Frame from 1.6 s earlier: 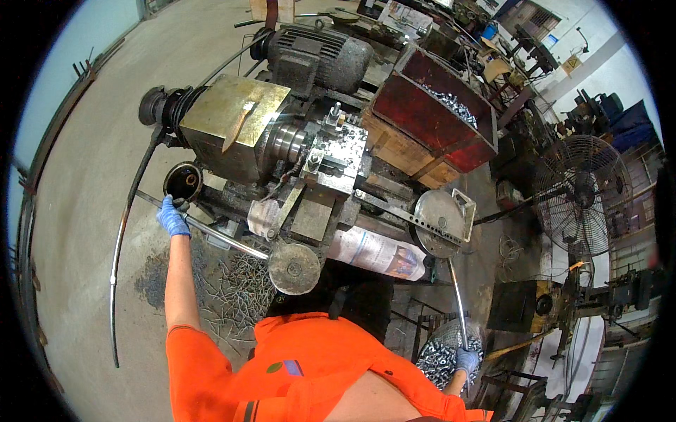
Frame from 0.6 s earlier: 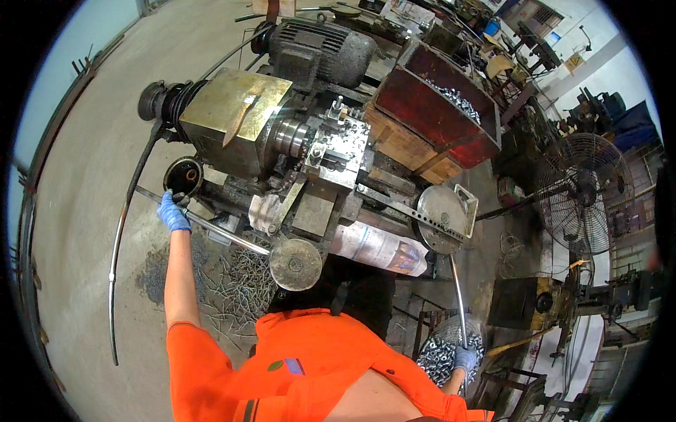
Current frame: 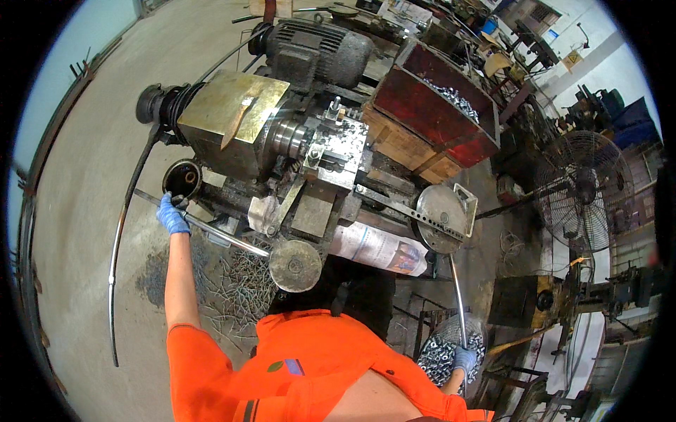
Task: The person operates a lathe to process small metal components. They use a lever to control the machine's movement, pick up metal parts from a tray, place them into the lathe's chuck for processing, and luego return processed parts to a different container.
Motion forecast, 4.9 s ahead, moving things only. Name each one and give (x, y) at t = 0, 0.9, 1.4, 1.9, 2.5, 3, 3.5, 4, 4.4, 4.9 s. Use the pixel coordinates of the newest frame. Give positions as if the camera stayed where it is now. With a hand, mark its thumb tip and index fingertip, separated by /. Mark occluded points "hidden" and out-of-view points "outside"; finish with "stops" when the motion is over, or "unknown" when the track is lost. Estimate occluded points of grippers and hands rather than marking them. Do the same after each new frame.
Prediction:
steel feed lever on large disc: (459, 299) (459, 287) (484, 237) (495, 241) stops
long curved steel lever: (117, 237) (117, 237) (117, 237) (117, 237) (117, 237) (117, 237) (128, 230) (148, 216) (133, 253) (133, 253)
small shiny metal part: hidden hidden (300, 146) (300, 146) (300, 146) (300, 146) (349, 126) (404, 108) (448, 97) hidden
left hand: (168, 192)/(172, 194) (165, 193)/(169, 195) (172, 197)/(177, 198) (200, 214)/(202, 215) (221, 227)/(214, 224) (196, 233)/(189, 231) (130, 236)/(128, 250) (156, 233)/(143, 232) (195, 146)/(176, 122) (231, 144)/(224, 127)
right hand: (459, 348)/(466, 351) (459, 304)/(470, 308) (489, 241)/(501, 233) (449, 293)/(461, 293) (436, 289)/(441, 289) (376, 189)/(382, 179) (277, 160)/(294, 149) (282, 154)/(300, 149) (427, 109)/(442, 103) (411, 234)/(420, 226)

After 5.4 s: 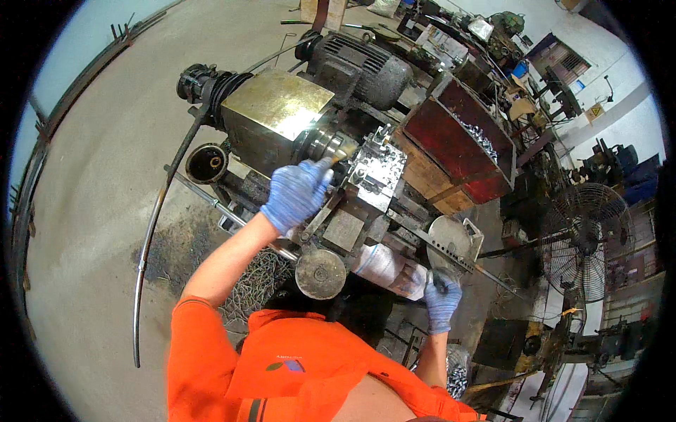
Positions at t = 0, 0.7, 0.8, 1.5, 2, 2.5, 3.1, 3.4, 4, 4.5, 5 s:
wooden-handled brush: (328, 162) (320, 163) (306, 147) (276, 106) stops
small shiny metal part: hidden hidden hidden hidden hidden (424, 356) (436, 351) (446, 304) (368, 261) (356, 243) (342, 154)
left hand: (328, 173)/(326, 161) (312, 174)/(310, 165) (303, 158)/(299, 148) (238, 181)/(226, 174) (245, 189)/(235, 193) (244, 188)/(236, 189) (245, 185)/(240, 181) (311, 195)/(309, 182) (361, 256)/(349, 262) (352, 243)/(335, 256) (197, 193)/(193, 184)
right hand: (430, 275)/(434, 272) (433, 281)/(436, 280) (432, 288)/(435, 287) (430, 355)/(428, 364) (434, 365)/(434, 370) (413, 357)/(418, 362) (435, 350)/(433, 353) (432, 311)/(434, 301) (338, 287)/(349, 275) (340, 275)/(347, 257) (328, 176)/(344, 175)

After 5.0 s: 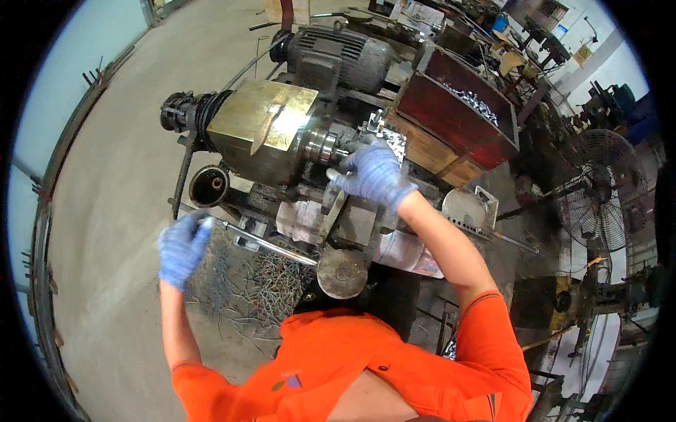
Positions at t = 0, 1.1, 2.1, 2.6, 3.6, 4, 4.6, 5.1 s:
steel feed lever on large disc: (515, 242) (515, 242) (515, 242) (514, 243) (489, 295) stops
long curved steel lever: (175, 216) (170, 258) (145, 248) stops
steel tool carriage block: (387, 148) (387, 148) (387, 148) (360, 159) stops
left hand: (211, 223)/(205, 214) (175, 293)/(168, 298) (238, 233)/(232, 228) (227, 234)/(222, 230) (193, 202)/(199, 206) stops
right hand: (335, 178)/(350, 172) (318, 171)/(338, 159) (389, 185)/(399, 179) (493, 234)/(498, 234) (497, 330)/(503, 332) (494, 340)/(500, 345) (493, 340)/(497, 347) (492, 343)/(497, 349)

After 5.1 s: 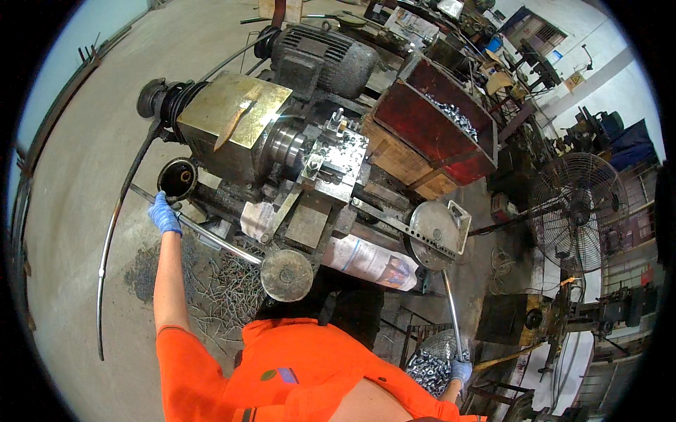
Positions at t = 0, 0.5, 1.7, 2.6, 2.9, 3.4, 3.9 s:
steel tool carriage block: (335, 162) (335, 161) (333, 159) (327, 158) stops
right hand: (456, 359)/(461, 364) (452, 361)/(462, 365) (449, 364)/(458, 369) (445, 368)/(453, 371) (445, 366)/(451, 372) (441, 368)/(450, 372) (442, 346)/(455, 347)

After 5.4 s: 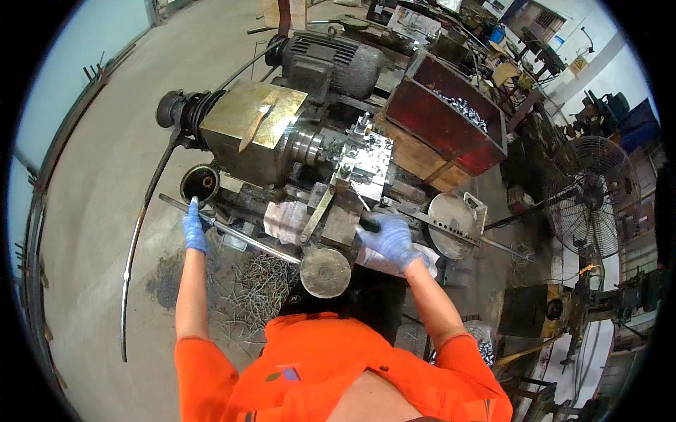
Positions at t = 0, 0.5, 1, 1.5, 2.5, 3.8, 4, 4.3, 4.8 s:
wooden-handled brush: (257, 121) (257, 121) (257, 121) (257, 121) (257, 121) (259, 126) (305, 161) (319, 164) (245, 116)
long curved steel lever: (134, 239) (134, 239) (134, 239) (134, 239) (163, 236) (156, 256) stops
left hand: (192, 198)/(202, 203) (221, 230)/(215, 232) (243, 231)/(236, 232) (234, 245)/(228, 242) (168, 252)/(163, 268) (253, 152)/(249, 138) (300, 172)/(299, 159) (317, 178)/(315, 169) (245, 136)/(241, 124)
right hand: (356, 232)/(364, 221) (420, 326)/(425, 327) (403, 341)/(409, 344) (425, 298)/(429, 299) (306, 170)/(323, 160) (431, 249)/(437, 241) (431, 255)/(436, 248) (432, 261)/(437, 255) (447, 286)/(452, 285)

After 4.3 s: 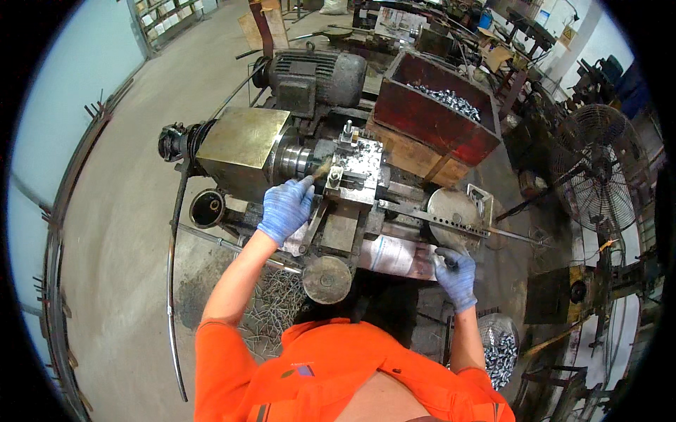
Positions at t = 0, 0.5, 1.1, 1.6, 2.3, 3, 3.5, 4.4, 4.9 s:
wooden-handled brush: (315, 176) (237, 140) hidden hidden hidden (244, 144) stops
long curved steel lever: (170, 272) (170, 272) (170, 272) (170, 272) (170, 272) (170, 272) (170, 272) (172, 262) (154, 266)
small shiny metal part: hidden hidden hidden (490, 340) (403, 251) (370, 257) (337, 178) hidden hidden
left hand: (311, 189)/(310, 180) (240, 158)/(236, 148) (234, 168)/(225, 166) (270, 143)/(253, 146) (399, 251)/(383, 254) (374, 256)/(359, 257) (201, 242)/(192, 228) (180, 275)/(173, 273) (155, 290)/(151, 290)
right hand: (435, 258)/(440, 252) (454, 282)/(459, 281) (481, 345)/(485, 351) (487, 341)/(490, 345) (376, 279)/(395, 261) (355, 281)/(370, 273) (327, 203)/(342, 195) (302, 183)/(319, 172) (303, 184)/(327, 177)

